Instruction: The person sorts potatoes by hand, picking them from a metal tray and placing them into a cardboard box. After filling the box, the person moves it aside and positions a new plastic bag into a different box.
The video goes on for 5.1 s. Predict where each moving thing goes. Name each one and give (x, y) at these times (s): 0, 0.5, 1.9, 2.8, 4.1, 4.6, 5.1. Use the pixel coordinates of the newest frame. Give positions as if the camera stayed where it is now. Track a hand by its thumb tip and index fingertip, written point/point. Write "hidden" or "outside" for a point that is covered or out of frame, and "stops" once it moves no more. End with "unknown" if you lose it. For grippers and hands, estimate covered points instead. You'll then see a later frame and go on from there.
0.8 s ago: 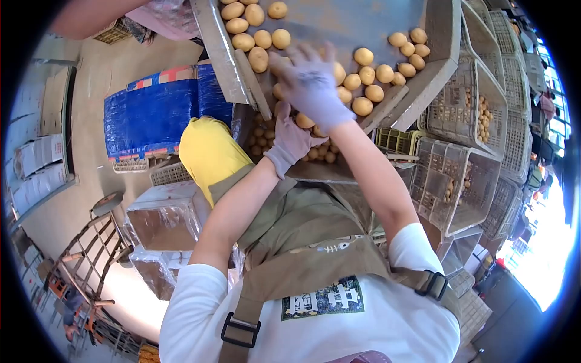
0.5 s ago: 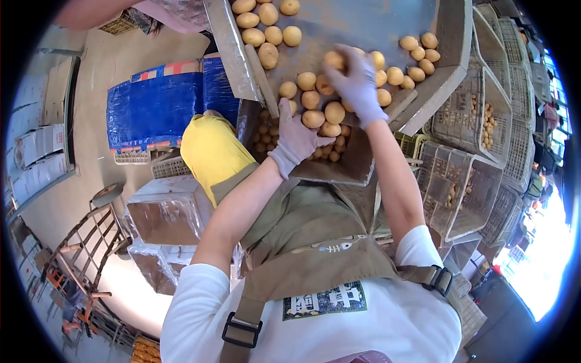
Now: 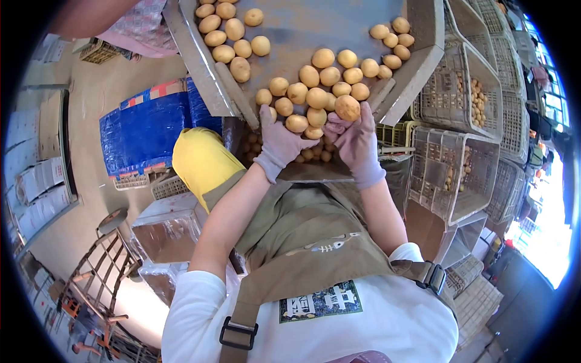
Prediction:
large blemished yellow potato: (347, 107) (390, 171) hidden hidden hidden hidden hidden
round yellow potato: (360, 92) (360, 92) (342, 105) (317, 110) hidden hidden hidden
large round yellow potato: hidden hidden hidden hidden (315, 69) (315, 69) (278, 44)
left hand: (298, 121)/(301, 99) (264, 106)/(299, 99) (267, 105)/(298, 99) (273, 110)/(280, 106) (259, 108)/(280, 105) (260, 106)/(289, 101) (261, 104)/(301, 98)
right hand: (366, 104)/(342, 103) (389, 177)/(394, 161) (336, 119)/(347, 93) (326, 105)/(324, 86) (333, 113)/(339, 92) (279, 112)/(270, 96) (279, 54)/(278, 41)

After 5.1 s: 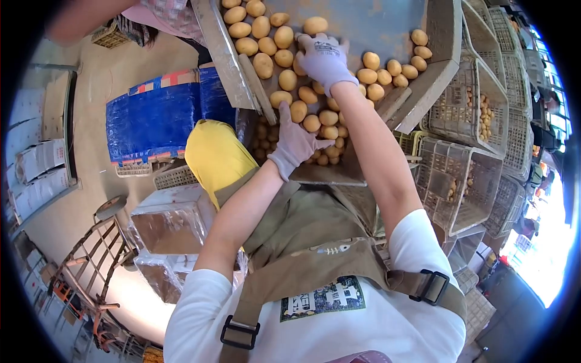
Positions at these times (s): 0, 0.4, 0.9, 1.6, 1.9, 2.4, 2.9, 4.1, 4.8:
large round yellow potato: (306, 43) (469, 87) hidden hidden hidden hidden hidden hidden hidden
oval yellow potato: hidden hidden hidden (330, 71) (330, 71) (330, 71) (344, 82) hidden hidden
left hand: (280, 101)/(319, 99) (279, 100)/(314, 97) (281, 100)/(322, 97) (278, 101)/(317, 98) (280, 98)/(319, 100) (285, 98)/(312, 100) (284, 96)/(322, 99) (267, 88)/(306, 103) (274, 92)/(292, 109)
right hand: (303, 53)/(302, 40) (444, 89)/(457, 82) (326, 69)/(325, 56) (396, 76)/(401, 62) (407, 111)/(411, 91) (330, 131)/(327, 104) (336, 90)/(345, 74) (333, 135)/(329, 113) (338, 129)/(326, 115)

